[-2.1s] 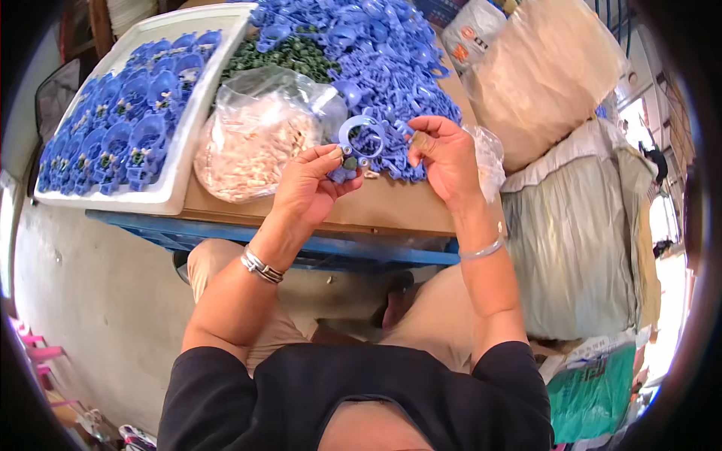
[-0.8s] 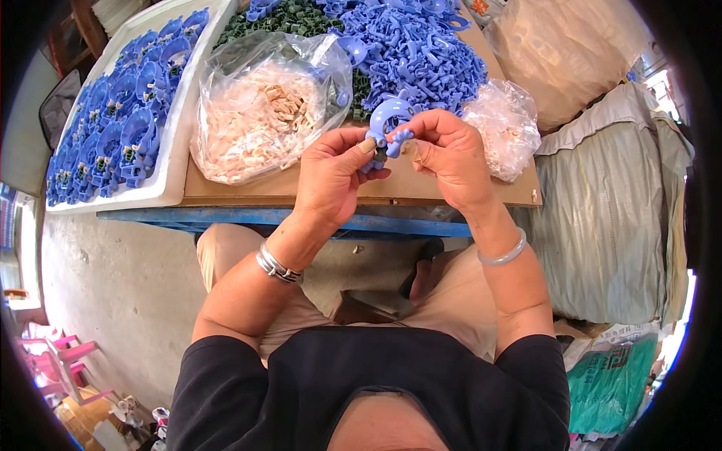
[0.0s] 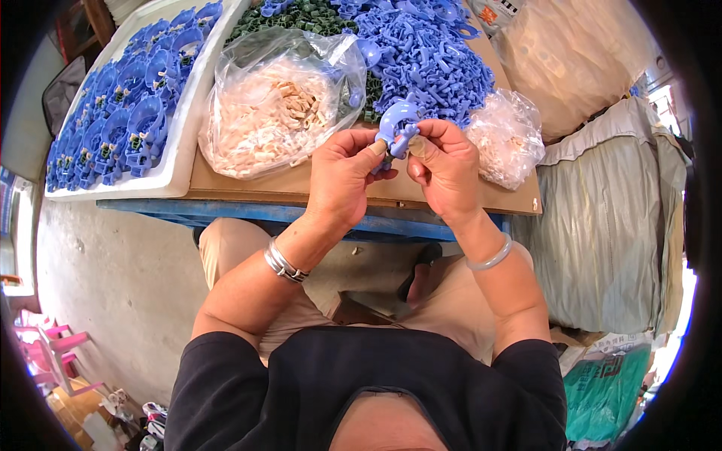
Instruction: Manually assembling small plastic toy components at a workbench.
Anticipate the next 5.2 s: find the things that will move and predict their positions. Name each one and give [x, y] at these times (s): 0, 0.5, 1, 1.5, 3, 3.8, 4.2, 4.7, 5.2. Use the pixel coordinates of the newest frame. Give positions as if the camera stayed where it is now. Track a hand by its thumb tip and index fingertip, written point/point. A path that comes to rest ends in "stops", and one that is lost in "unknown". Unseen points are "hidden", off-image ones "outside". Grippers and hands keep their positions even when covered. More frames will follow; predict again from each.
blue ring-shaped toy body with green insert: [394, 132] [391, 126] [396, 139] [379, 133] [388, 129] [387, 133] [375, 120] [384, 130] [376, 121]
small blue plastic toy arm: [403, 138] [401, 133] [402, 147] [401, 126] [393, 132] [387, 131] [375, 117] [395, 131] [385, 121]
small blue plastic toy arm: hidden hidden hidden hidden [408, 148] [406, 136] [397, 122] [407, 133] [397, 129]
left hand: [382, 141]/[384, 136] [376, 136]/[377, 131] [383, 146]/[388, 144] [361, 139]/[366, 134] [367, 137]/[370, 131] [366, 143]/[369, 134] [358, 134]/[362, 122] [365, 139]/[369, 132] [358, 134]/[362, 121]
right hand: [418, 138]/[415, 130] [415, 141]/[420, 121] [415, 151]/[415, 131] [445, 110]/[446, 100] [421, 148]/[417, 138] [414, 147]/[414, 115] [405, 136]/[402, 112] [414, 142]/[411, 116] [406, 135]/[399, 135]

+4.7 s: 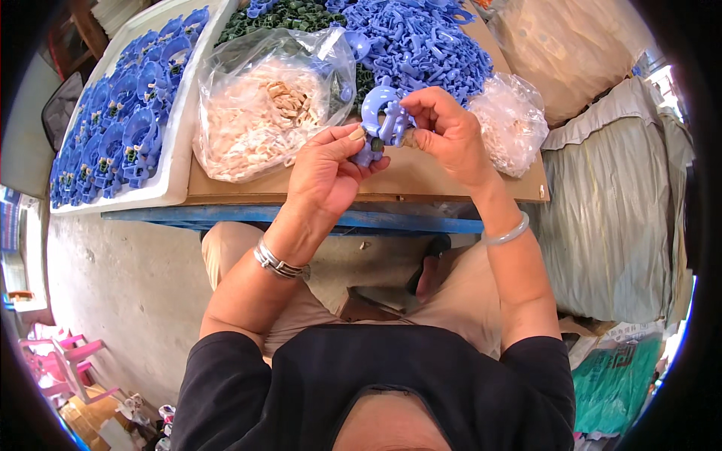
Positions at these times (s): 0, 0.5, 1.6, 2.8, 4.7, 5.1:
blue ring-shaped toy body with green insert: [378, 123] [369, 114] [375, 109] [385, 100] [346, 77] [368, 96]
small blue plastic toy arm: [389, 123] [378, 113] hidden hidden [347, 77] hidden
small blue plastic toy arm: [402, 124] [391, 121] [389, 119] [397, 114] [371, 103] [388, 115]
left hand: [359, 134]/[363, 126] [351, 128]/[355, 115] [357, 126]/[361, 112] [364, 128]/[362, 105] [328, 107]/[332, 86] [346, 117]/[358, 97]
right hand: [409, 133]/[405, 107] [400, 127]/[394, 127] [395, 131]/[387, 133] [401, 131]/[391, 126] [396, 129]/[387, 113] [402, 132]/[400, 115]

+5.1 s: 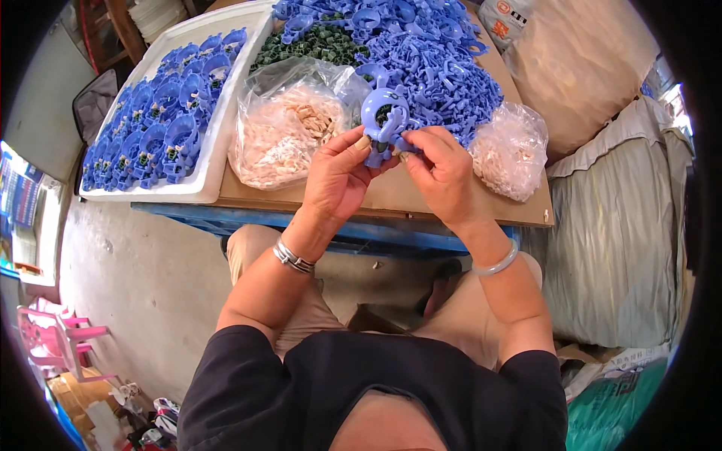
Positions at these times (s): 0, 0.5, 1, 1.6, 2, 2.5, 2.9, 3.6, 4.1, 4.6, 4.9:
blue ring-shaped toy body with green insert: [384, 123] [387, 135] [400, 127] [101, 154] [69, 164] [81, 113] [88, 108] [37, 206] [36, 235] [42, 237] [43, 232]
small blue plastic toy arm: [400, 140] hidden hidden hidden hidden hidden hidden hidden hidden hidden [109, 120]
left hand: [363, 140]/[375, 123] [368, 140]/[380, 136] [369, 132]/[383, 128] [95, 167]/[97, 162] [68, 164]/[65, 167] [85, 117]/[83, 118] [91, 113]/[87, 113] [41, 215]/[38, 206] [40, 253]/[38, 239] [45, 254]/[43, 239] [46, 248]/[44, 233]
right hand: [412, 155]/[410, 140] [432, 145]/[419, 125] [444, 139]/[441, 111] [447, 148]/[440, 132] [442, 157]/[433, 144] [433, 164]/[426, 154] [429, 164]/[425, 155] [152, 48]/[147, 44] [112, 123]/[112, 121] [121, 124]/[119, 127] [113, 122]/[113, 120]

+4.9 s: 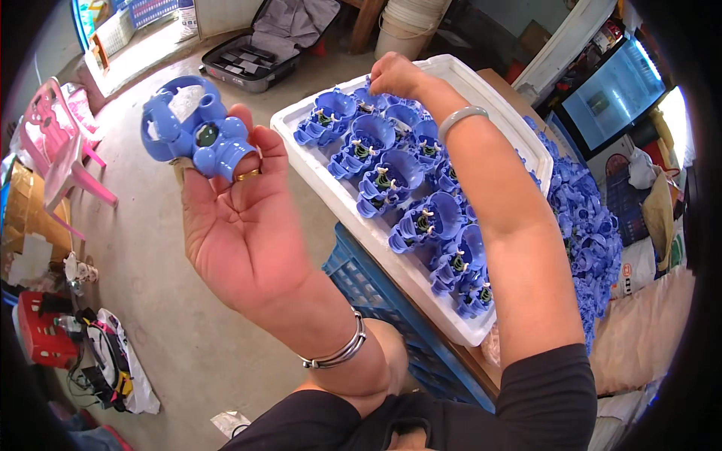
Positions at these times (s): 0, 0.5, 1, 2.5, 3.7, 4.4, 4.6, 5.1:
blue ring-shaped toy body with green insert: [196, 131] [496, 126] [564, 343] [548, 392] [543, 386] stops
small blue plastic toy arm: hidden [489, 107] [568, 338] [550, 392] [547, 384] stops
small blue plastic toy arm: [370, 83] [561, 176] [583, 386] [552, 401] [552, 390] [552, 391] [541, 402] [543, 404]
left hand: [180, 173]/[193, 131] [455, 144]/[473, 126] [557, 344]/[561, 335] [540, 394]/[544, 391] [540, 387]/[542, 384] [535, 383]/[538, 379] stops
right hand: [374, 93]/[373, 88] [571, 175]/[558, 173] [588, 388]/[588, 378] [549, 404]/[552, 393] [555, 399]/[556, 373] [555, 398]/[561, 373] [555, 394]/[559, 374] [548, 390]/[549, 383]

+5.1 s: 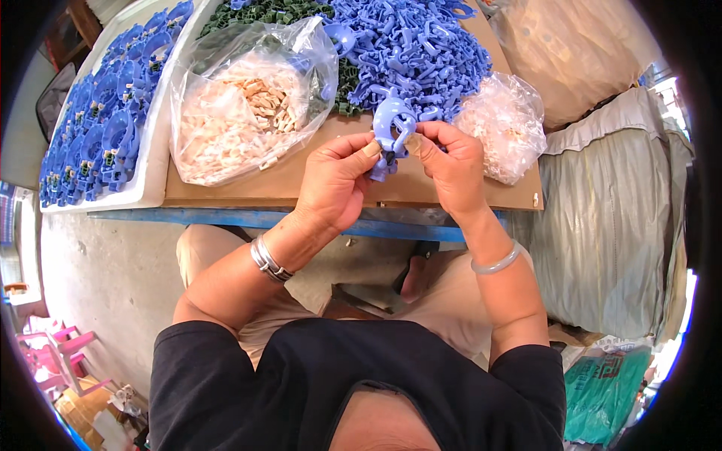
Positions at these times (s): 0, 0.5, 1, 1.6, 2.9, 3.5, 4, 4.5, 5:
small blue plastic toy arm: [402, 134] [400, 135] [386, 121] [375, 115] [405, 140] [389, 123] [384, 117] [389, 126] [383, 117]
small blue plastic toy arm: [433, 165] [441, 167] [450, 168] [423, 148] [417, 151] [412, 148] [410, 156] [412, 171] [411, 190]
left hand: [374, 141]/[385, 136] [385, 151]/[391, 145] [371, 135]/[381, 133] [364, 132]/[372, 127] [394, 157]/[387, 131] [373, 132]/[378, 126] [368, 125]/[378, 126] [375, 126]/[385, 118] [365, 121]/[381, 121]
right hand: [414, 138]/[409, 127] [408, 147]/[405, 133] [444, 130]/[434, 125] [431, 148]/[421, 126] [425, 154]/[425, 138] [426, 148]/[422, 135] [420, 164]/[421, 154] [428, 175]/[427, 169] [424, 171]/[402, 146]

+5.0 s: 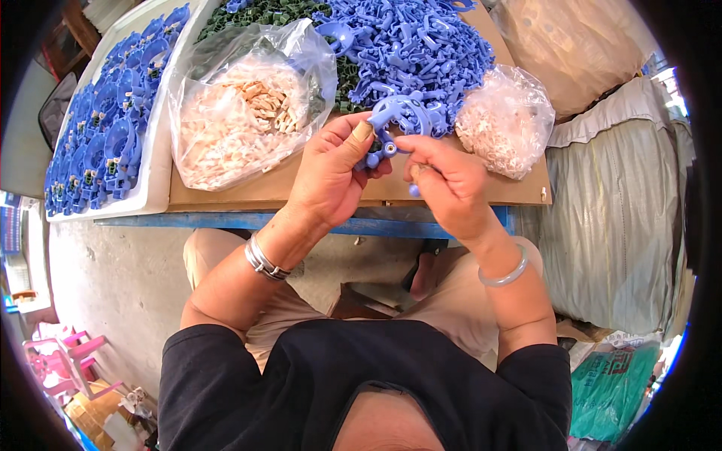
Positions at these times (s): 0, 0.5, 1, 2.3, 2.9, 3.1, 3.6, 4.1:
blue ring-shaped toy body with green insert: [394, 129] [387, 125] [393, 135] [381, 109] [391, 130] [394, 133] [396, 145] [392, 154]
small blue plastic toy arm: [384, 115] [379, 109] hidden [388, 119] [399, 131] [402, 131] hidden hidden
small blue plastic toy arm: [415, 188] [425, 164] [411, 166] [393, 153] [398, 164] [406, 158] [414, 153] hidden
left hand: [365, 120]/[382, 119] [358, 115]/[373, 120] [385, 133]/[390, 123] [360, 137]/[357, 102] [386, 138]/[383, 116] [389, 141]/[386, 121] [384, 137]/[392, 132] [374, 140]/[387, 148]
right hand: [428, 168]/[404, 143] [426, 167]/[418, 159] [417, 168]/[409, 157] [401, 162]/[402, 155] [415, 164]/[416, 158] [418, 165]/[420, 148] [413, 165]/[422, 124] [404, 148]/[413, 100]

